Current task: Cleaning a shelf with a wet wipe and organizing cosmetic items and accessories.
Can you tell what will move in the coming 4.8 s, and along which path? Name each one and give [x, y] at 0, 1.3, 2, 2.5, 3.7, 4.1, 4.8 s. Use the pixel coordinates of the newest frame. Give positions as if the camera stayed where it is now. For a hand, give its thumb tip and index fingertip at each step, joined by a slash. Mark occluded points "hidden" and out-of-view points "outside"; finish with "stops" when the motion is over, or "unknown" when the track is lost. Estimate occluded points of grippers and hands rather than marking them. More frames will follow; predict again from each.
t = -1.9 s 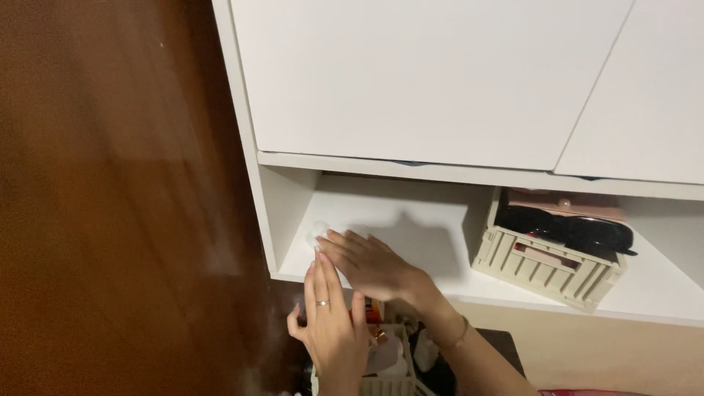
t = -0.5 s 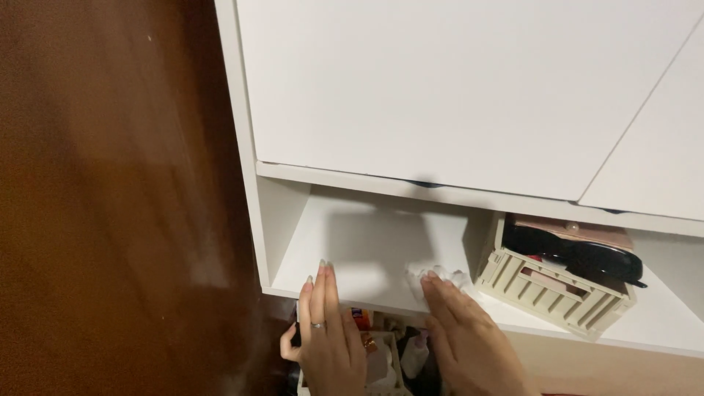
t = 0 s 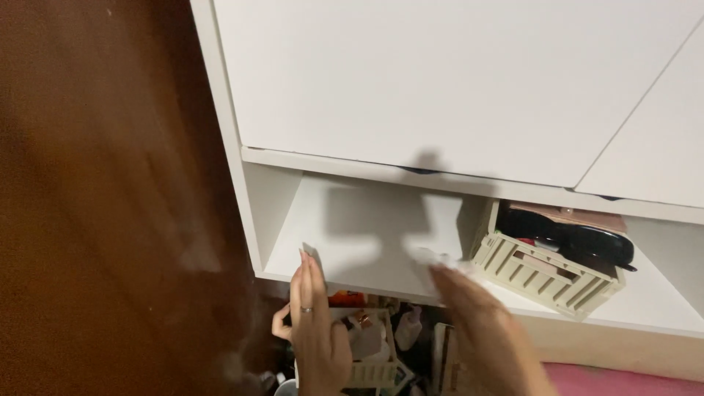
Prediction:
crumpled white wet wipe: [440, 264] [465, 293] [376, 282] [297, 261] [431, 280] [386, 269] [385, 272]
left hand: [329, 327]/[305, 261] [316, 325]/[266, 269] [301, 332]/[259, 271] [300, 327]/[259, 273] [373, 313]/[372, 281] [374, 320]/[371, 282] [368, 310]/[365, 277]
right hand: [444, 304]/[427, 271] [468, 308]/[463, 297] [368, 286]/[366, 271] [303, 288]/[285, 262] [427, 300]/[428, 265] [387, 289]/[383, 261] [377, 307]/[384, 278]

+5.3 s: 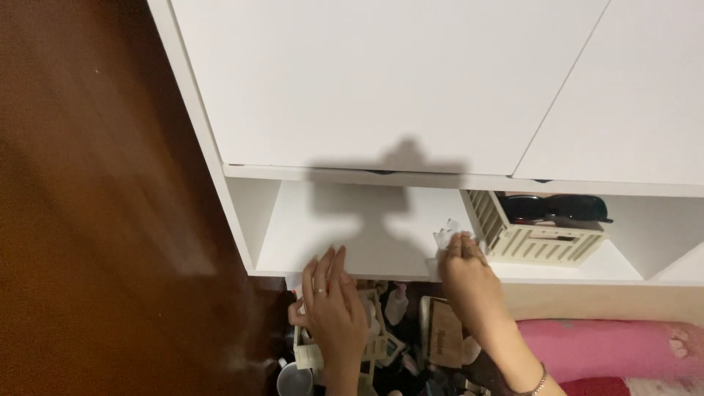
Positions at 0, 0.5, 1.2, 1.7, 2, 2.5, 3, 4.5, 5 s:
crumpled white wet wipe: [452, 238] [396, 221] [451, 240] [369, 259] [467, 241] [364, 250] [412, 236] [428, 282] [492, 279]
left hand: [346, 277]/[341, 252] [344, 279]/[340, 254] [346, 283]/[338, 253] [346, 282]/[333, 250] [344, 282]/[332, 250] [343, 281]/[331, 252] [358, 281]/[345, 258] [377, 295]/[370, 263] [426, 313]/[416, 276]
right hand: [453, 255]/[456, 236] [381, 241]/[375, 218] [441, 254]/[451, 234] [379, 281]/[369, 257] [459, 253]/[461, 241] [360, 286]/[361, 255] [387, 264]/[386, 233] [451, 304]/[420, 282] [494, 312]/[478, 278]

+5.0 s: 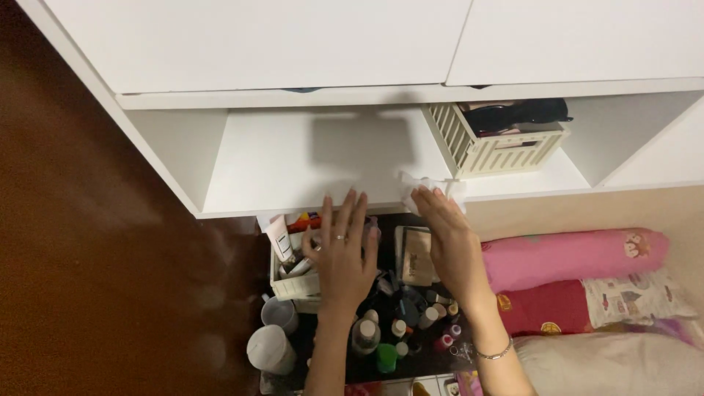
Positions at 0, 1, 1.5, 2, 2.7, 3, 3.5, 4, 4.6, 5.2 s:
crumpled white wet wipe: [430, 191] [436, 285] [559, 231] [590, 177] [616, 172] [616, 169] [658, 196] [615, 180] [582, 195] [454, 172]
left hand: [371, 231]/[359, 197] [429, 273]/[425, 275] [485, 269]/[491, 257] [439, 224]/[444, 209] [446, 240]/[447, 225] [468, 252]/[470, 240] [465, 237]/[459, 211] [484, 228]/[469, 189] [456, 237]/[439, 200] [379, 250]/[336, 220]
right hand: [433, 222]/[416, 191] [440, 277]/[440, 271] [558, 235]/[565, 225] [567, 210]/[556, 182] [583, 202]/[582, 169] [601, 201]/[597, 167] [615, 197]/[612, 180] [573, 194]/[558, 183] [530, 210]/[544, 186] [432, 191]/[425, 170]

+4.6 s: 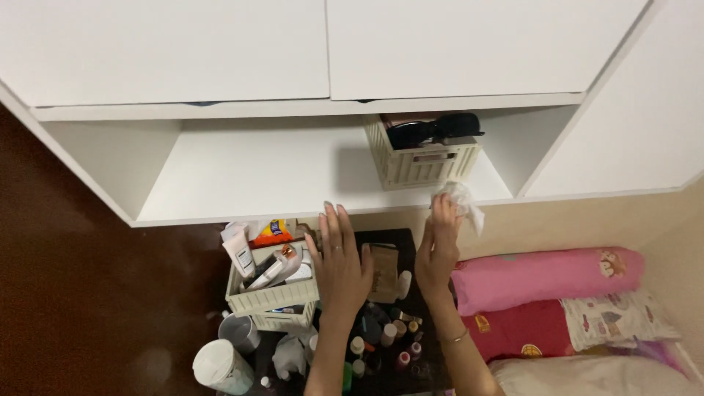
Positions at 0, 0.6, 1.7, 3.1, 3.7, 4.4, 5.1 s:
crumpled white wet wipe: [462, 202] [327, 180] [340, 324] hidden hidden [280, 312] [280, 312]
large white tissue sheet: hidden hidden hidden [253, 260] [248, 251] [266, 199] [307, 182]
left hand: [367, 246]/[343, 210] [293, 260]/[246, 229] [282, 259]/[259, 244] [248, 255]/[248, 253] [211, 201]/[199, 196] [259, 189]/[250, 165] [300, 166]/[286, 145]
right hand: [430, 219]/[438, 197] [326, 200]/[319, 181] [342, 325]/[336, 324] [260, 271]/[252, 242] [294, 209]/[294, 187] [277, 188]/[273, 158] [303, 169]/[319, 147]

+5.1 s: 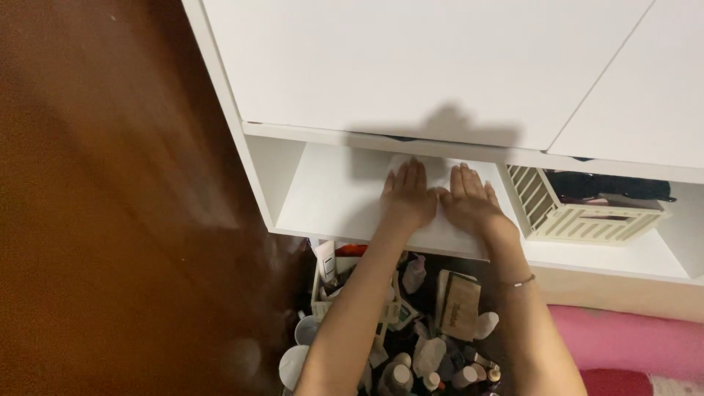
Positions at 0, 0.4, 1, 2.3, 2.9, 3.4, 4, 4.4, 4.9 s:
large white tissue sheet: [438, 204] [409, 188] [373, 178] [444, 198] [413, 148] [359, 140] [342, 190] [387, 217] [455, 192]
left hand: [436, 187]/[420, 160] [413, 166]/[387, 144] [377, 174]/[355, 153] [440, 197]/[426, 173] [415, 150]/[399, 132] [355, 142]/[342, 131] [343, 202]/[323, 182] [392, 227]/[366, 198] [458, 197]/[433, 173]
right hand: [440, 190]/[456, 167] [406, 167]/[420, 143] [380, 173]/[392, 149] [447, 202]/[464, 182] [419, 155]/[432, 142] [354, 146]/[368, 135] [344, 202]/[346, 175] [396, 233]/[398, 202] [456, 201]/[470, 178]

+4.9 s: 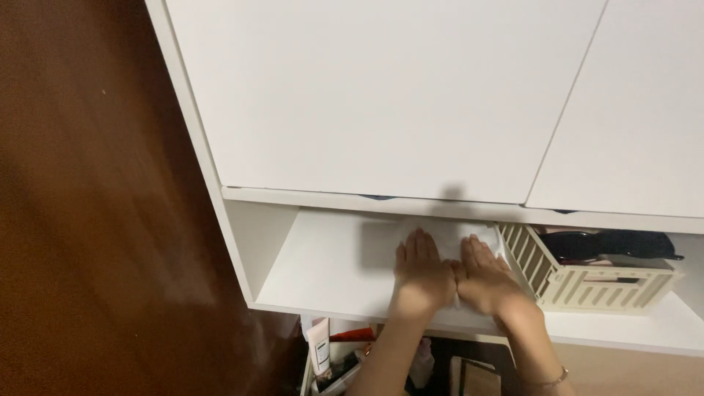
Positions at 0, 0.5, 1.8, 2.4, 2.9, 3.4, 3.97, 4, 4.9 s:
large white tissue sheet: [451, 253] [400, 257] [501, 299] [508, 320] [399, 310] [308, 298] [475, 366] [484, 372] outside
left hand: [454, 258]/[425, 234] [399, 257]/[380, 232] [494, 316]/[486, 283] [478, 334]/[488, 327] [384, 327]/[389, 316] [301, 328]/[305, 305] outside/[467, 370] outside/[473, 373] outside
right hand: [453, 262]/[465, 238] [400, 258]/[418, 232] [509, 332]/[510, 298] [520, 344]/[515, 321] [419, 334]/[406, 302] [321, 311]/[311, 296] outside/[476, 361] outside/[485, 366] outside

